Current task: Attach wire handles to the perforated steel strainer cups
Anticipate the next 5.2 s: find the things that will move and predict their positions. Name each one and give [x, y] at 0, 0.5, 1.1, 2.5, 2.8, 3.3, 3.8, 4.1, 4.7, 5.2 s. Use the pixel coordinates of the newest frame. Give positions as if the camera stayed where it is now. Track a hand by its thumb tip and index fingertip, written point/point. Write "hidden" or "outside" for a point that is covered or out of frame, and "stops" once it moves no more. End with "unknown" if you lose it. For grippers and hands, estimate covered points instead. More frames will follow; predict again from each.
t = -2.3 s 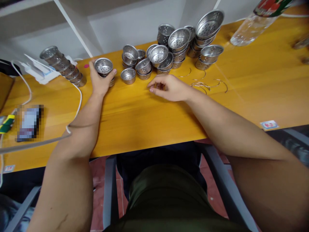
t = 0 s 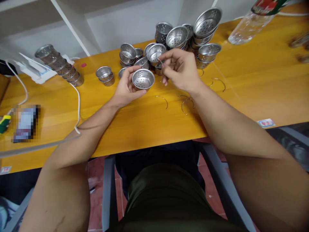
perforated steel strainer cup: [143, 79] [141, 79] [141, 80] [144, 80] [141, 80] [141, 80] [145, 80] [146, 81] [147, 82] [148, 83]
curved wire handle: [162, 67] [159, 71] [158, 78] [160, 81] [157, 81] [157, 81] [160, 81] [161, 84] stops
left hand: [145, 95]/[139, 69] [144, 97]/[140, 70] [145, 96]/[139, 69] [141, 99]/[141, 71] [144, 98]/[141, 71] [142, 97]/[142, 72] [145, 99]/[144, 74] stops
right hand: [149, 66]/[155, 63] [147, 71]/[151, 72] [142, 76]/[146, 75] [144, 77]/[151, 77] [140, 78]/[149, 77] [140, 80]/[148, 78] [143, 77]/[153, 76] [143, 79]/[152, 78] [143, 79]/[151, 79] [144, 78]/[150, 79]

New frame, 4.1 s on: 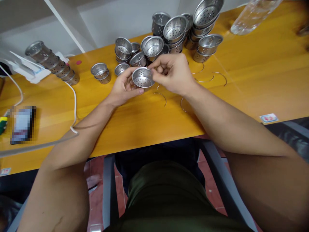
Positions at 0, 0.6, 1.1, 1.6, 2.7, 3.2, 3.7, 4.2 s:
perforated steel strainer cup: [143, 78] [144, 79] [145, 79] [146, 79] [141, 82] [139, 83] [138, 83] [136, 80]
curved wire handle: [158, 80] [156, 80] [156, 80] [157, 80] [149, 80] [144, 85] [143, 85] [139, 81]
left hand: [142, 98]/[142, 71] [143, 98]/[142, 70] [143, 98]/[143, 71] [143, 99]/[143, 72] [148, 92]/[143, 74] [147, 97]/[143, 77] [147, 96]/[142, 77] [145, 90]/[138, 73]
right hand: [139, 76]/[149, 74] [139, 76]/[148, 75] [140, 75]/[147, 75] [140, 74]/[146, 75] [135, 73]/[141, 76] [140, 90]/[146, 83] [137, 92]/[145, 84] [137, 85]/[141, 77]

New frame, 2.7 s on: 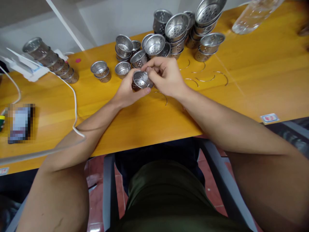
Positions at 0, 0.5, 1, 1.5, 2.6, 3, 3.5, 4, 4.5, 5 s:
perforated steel strainer cup: [142, 81] [139, 82] [139, 82] [136, 78] [176, 27] [194, 3] [177, 22] [177, 23] [181, 16] [192, 19]
curved wire handle: [150, 79] [146, 83] [144, 84] [140, 79] hidden hidden hidden hidden hidden hidden
left hand: [149, 91]/[144, 73] [148, 96]/[144, 76] [147, 95]/[143, 76] [146, 89]/[139, 71] [139, 82]/[133, 69] [137, 80]/[131, 69] [132, 80]/[123, 65] [129, 84]/[124, 70] [131, 82]/[124, 71] [133, 77]/[123, 70]
right hand: [136, 71]/[142, 74] [142, 88]/[147, 82] [138, 91]/[146, 83] [138, 83]/[142, 76] unknown

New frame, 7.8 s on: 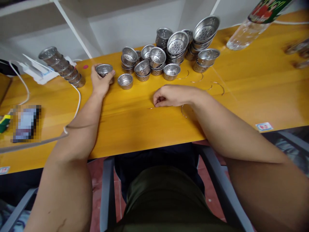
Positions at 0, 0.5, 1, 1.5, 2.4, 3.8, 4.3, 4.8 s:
perforated steel strainer cup: [104, 70] [104, 71] [106, 72] [108, 72] [107, 73] [103, 70] [102, 69] [126, 70]
curved wire handle: [155, 106] [151, 100] [152, 92] [151, 88] [152, 88] [152, 88] [152, 85] [159, 77]
left hand: [121, 65]/[103, 72] [119, 64]/[103, 72] [123, 66]/[104, 72] [123, 71]/[106, 72] [115, 77]/[106, 72] [111, 67]/[101, 70] [111, 68]/[103, 65] [133, 83]/[121, 61]
right hand: [157, 106]/[157, 107] [156, 107]/[155, 108] [152, 99]/[154, 93] [149, 92]/[148, 91] [146, 91]/[151, 90] [149, 92]/[151, 91] [147, 90]/[151, 89] [149, 77]/[153, 76]

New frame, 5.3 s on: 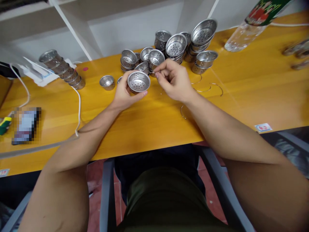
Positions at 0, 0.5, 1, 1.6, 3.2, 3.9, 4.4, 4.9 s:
perforated steel strainer cup: [139, 83] [140, 87] [145, 86] [141, 88] [146, 91] [141, 91] stops
curved wire handle: [158, 77] [156, 86] [160, 88] [159, 88] [153, 87] [149, 91] [147, 93] [146, 94]
left hand: [145, 96]/[137, 72] [149, 103]/[142, 78] [150, 100]/[144, 75] [150, 105]/[142, 79] [153, 109]/[146, 80] [149, 88]/[144, 87] [145, 82]/[144, 88] [145, 87]/[144, 87]
right hand: [150, 74]/[153, 75] [143, 86]/[149, 84] [144, 83]/[152, 82] [144, 85]/[151, 83] [142, 83]/[147, 83] [145, 96]/[148, 92] [144, 100]/[150, 94] [142, 100]/[149, 95]

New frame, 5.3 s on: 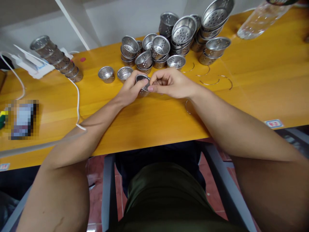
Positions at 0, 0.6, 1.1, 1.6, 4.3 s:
perforated steel strainer cup: [143, 84] [139, 80] [140, 80] [140, 80] [219, 40]
curved wire handle: [148, 86] [149, 78] [144, 84] [144, 85] hidden
left hand: [148, 79]/[145, 79] [139, 73]/[139, 72] [140, 75]/[140, 72] [141, 76]/[141, 72] [133, 71]/[130, 64]
right hand: [146, 96]/[150, 89] [147, 84]/[146, 79] [147, 93]/[141, 88] [146, 95]/[139, 88] unknown

